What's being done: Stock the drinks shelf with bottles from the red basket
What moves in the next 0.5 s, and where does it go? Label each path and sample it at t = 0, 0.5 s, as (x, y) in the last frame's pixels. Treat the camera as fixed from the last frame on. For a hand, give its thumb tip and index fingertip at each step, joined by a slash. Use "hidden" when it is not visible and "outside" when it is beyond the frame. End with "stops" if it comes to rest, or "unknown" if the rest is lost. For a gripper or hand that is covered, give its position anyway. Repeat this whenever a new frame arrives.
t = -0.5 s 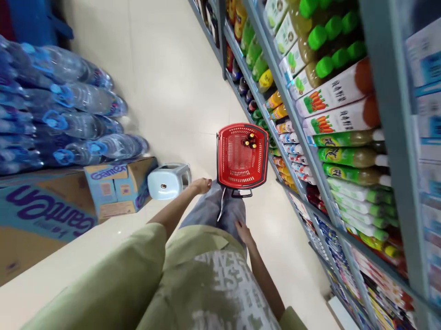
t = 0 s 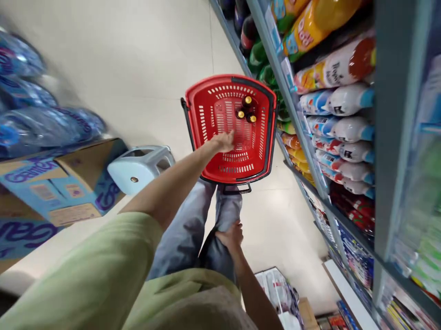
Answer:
left hand: (232, 146)/(231, 130) (240, 120)/(238, 115)

